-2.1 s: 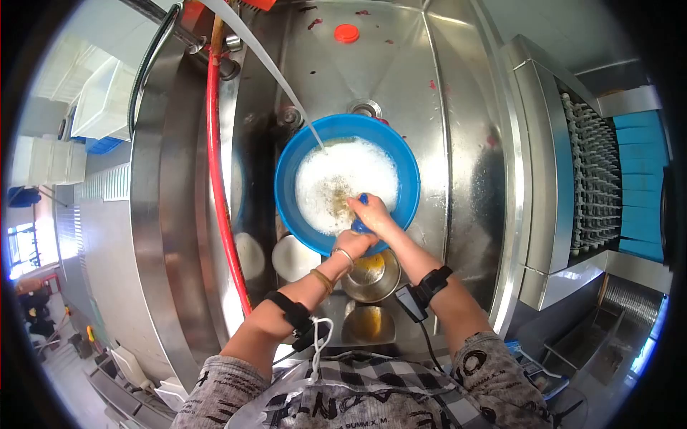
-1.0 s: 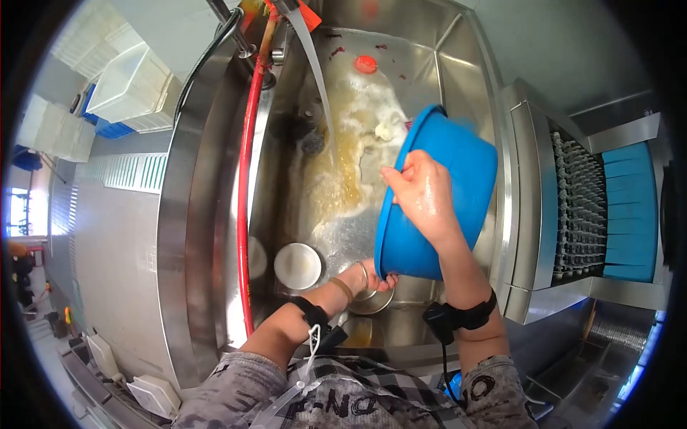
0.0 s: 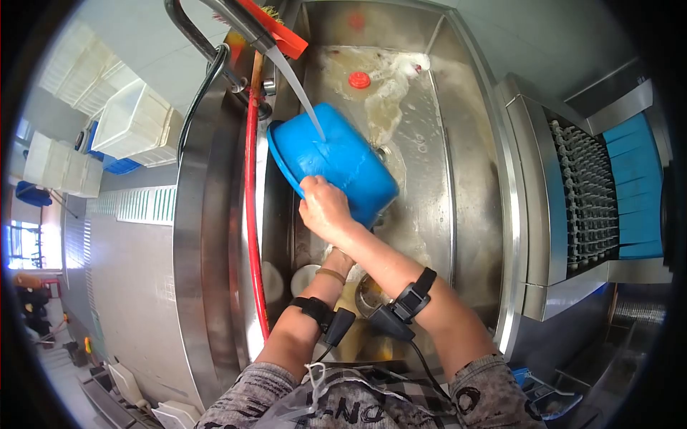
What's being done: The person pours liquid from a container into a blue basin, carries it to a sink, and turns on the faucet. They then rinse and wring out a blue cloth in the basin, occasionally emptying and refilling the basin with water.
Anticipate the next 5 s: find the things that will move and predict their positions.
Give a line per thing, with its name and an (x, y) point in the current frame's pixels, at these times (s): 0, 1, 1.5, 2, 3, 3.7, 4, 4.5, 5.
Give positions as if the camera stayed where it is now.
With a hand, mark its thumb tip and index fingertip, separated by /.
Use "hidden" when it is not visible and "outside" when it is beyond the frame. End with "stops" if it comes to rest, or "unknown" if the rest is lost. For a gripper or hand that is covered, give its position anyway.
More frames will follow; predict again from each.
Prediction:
blue plastic basin: (336, 166) (368, 193) (356, 210) (352, 214) stops
left hand: (357, 217)/(365, 222) (317, 229)/(306, 226) (318, 249)/(317, 243) (270, 81)/(272, 75) (269, 97)/(285, 70) (272, 93)/(281, 74) (275, 97)/(279, 85) (278, 102)/(284, 85) (286, 81)/(273, 84)
right hand: (306, 201)/(308, 190) (421, 232)/(427, 218) (405, 236)/(406, 232) (395, 248)/(395, 247) (390, 250)/(392, 249) stops

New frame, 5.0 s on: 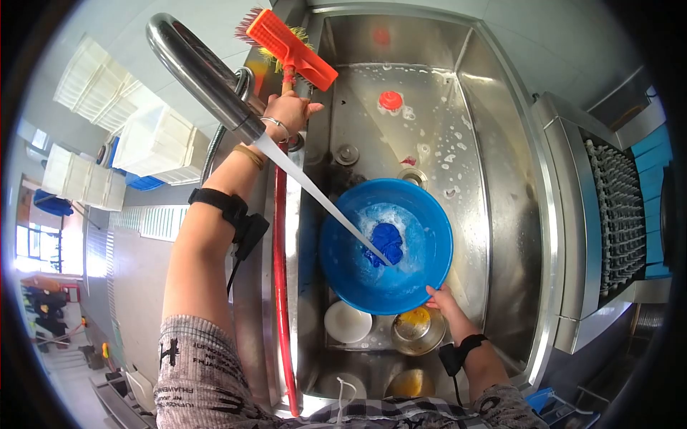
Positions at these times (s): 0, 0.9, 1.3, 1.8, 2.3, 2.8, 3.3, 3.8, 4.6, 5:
blue plastic basin: (386, 247) (386, 246) (386, 246) (384, 264) stops
dark blue cloth: (384, 245) (384, 245) (387, 244) (362, 290) (380, 227) (398, 257) (395, 266) (368, 254) (376, 267) (392, 251)
left hand: (319, 110)/(304, 112) (279, 149)/(283, 134) (344, 316)/(348, 307) (363, 324)/(349, 323) (348, 319)/(348, 316) (375, 290)/(372, 292) (382, 263)/(389, 263) (361, 263)/(369, 268) (357, 274)/(371, 280) (359, 269)/(356, 268)
right hand: (427, 287)/(429, 285) (424, 268)/(430, 250) (396, 252)/(388, 237) (357, 305)/(352, 293) (420, 222)/(423, 222) (396, 272)/(397, 263) (392, 252)/(394, 247) (364, 270)/(367, 269) (365, 285)/(371, 289) (420, 242)/(425, 246)

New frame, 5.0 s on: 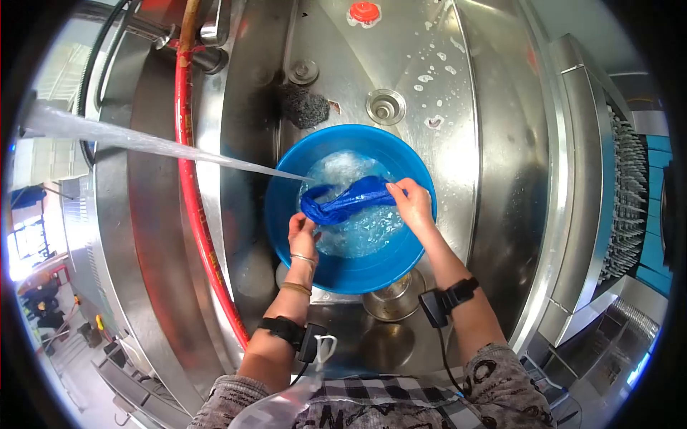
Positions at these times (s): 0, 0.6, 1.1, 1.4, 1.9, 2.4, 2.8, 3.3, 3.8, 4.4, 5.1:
dark blue cloth: (347, 201) (376, 186) (351, 194) (347, 194) (355, 223) (354, 218) (341, 199) (355, 211) (343, 218) (347, 259) (368, 272)
left hand: (312, 216)/(308, 215) (360, 175)/(371, 162) (330, 245)/(330, 235) (331, 245)/(329, 235) (289, 223)/(272, 229) (322, 246)/(317, 248) (321, 208)/(326, 215) (336, 224)/(337, 219) (343, 224)/(347, 220) (341, 230)/(361, 238) (388, 287)/(383, 269)
right hand: (389, 185)/(397, 190) (406, 211)/(407, 193) (377, 233)/(368, 222) (374, 242)/(370, 230) (444, 224)/(431, 216) (395, 231)/(390, 222) (330, 214)/(334, 209) (366, 194)/(374, 192) (354, 197)/(359, 202) (357, 273)/(348, 262) (346, 239)/(350, 229)

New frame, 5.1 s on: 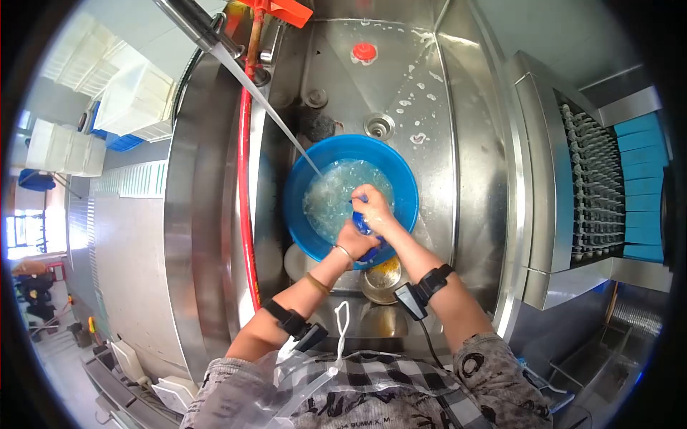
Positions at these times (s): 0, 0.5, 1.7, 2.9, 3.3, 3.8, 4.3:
blue plastic basin: (351, 201) (351, 201) (352, 197) (408, 215) (353, 188) (340, 185) (359, 199)
dark blue cloth: (364, 228) (374, 236) (301, 226) (366, 267) (289, 202) (289, 219) (296, 136)
left hand: (379, 237)/(376, 226) (355, 230)/(387, 239) (317, 235)/(308, 225) (389, 273)/(384, 280) (311, 220)/(295, 199) (306, 235)/(278, 218) (307, 143)/(286, 129)
right hand: (348, 203)/(351, 197) (382, 204)/(370, 208) (402, 221)/(408, 214) (359, 179)/(386, 136) (422, 199)/(418, 192) (406, 222)/(408, 207) (410, 236)/(414, 223)

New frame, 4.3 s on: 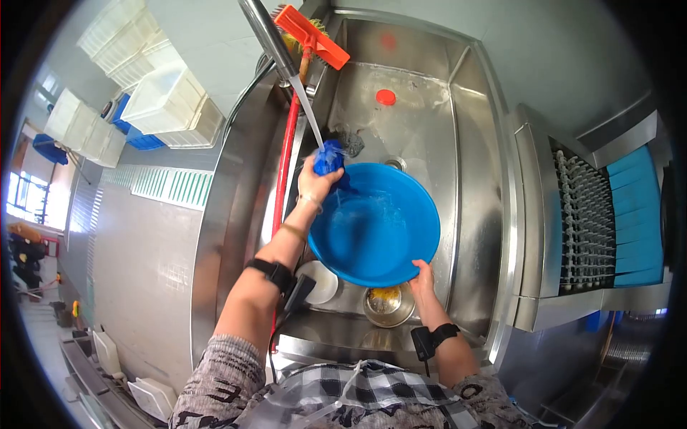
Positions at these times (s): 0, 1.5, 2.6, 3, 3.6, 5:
blue plastic basin: (374, 225) (366, 208) stops
dark blue cloth: (331, 162) (325, 150) (337, 172) (332, 155) (324, 164) (311, 144)
left hand: (340, 169)/(323, 155) (323, 139)/(330, 140) (315, 146)/(316, 136) (313, 134)/(313, 138) (298, 149)/(297, 152) (317, 148)/(326, 149)
right hand: (415, 262)/(419, 251) (315, 146)/(326, 142) (348, 151)/(343, 146) (353, 126)/(350, 121) (323, 132)/(321, 123) (331, 168)/(319, 162)

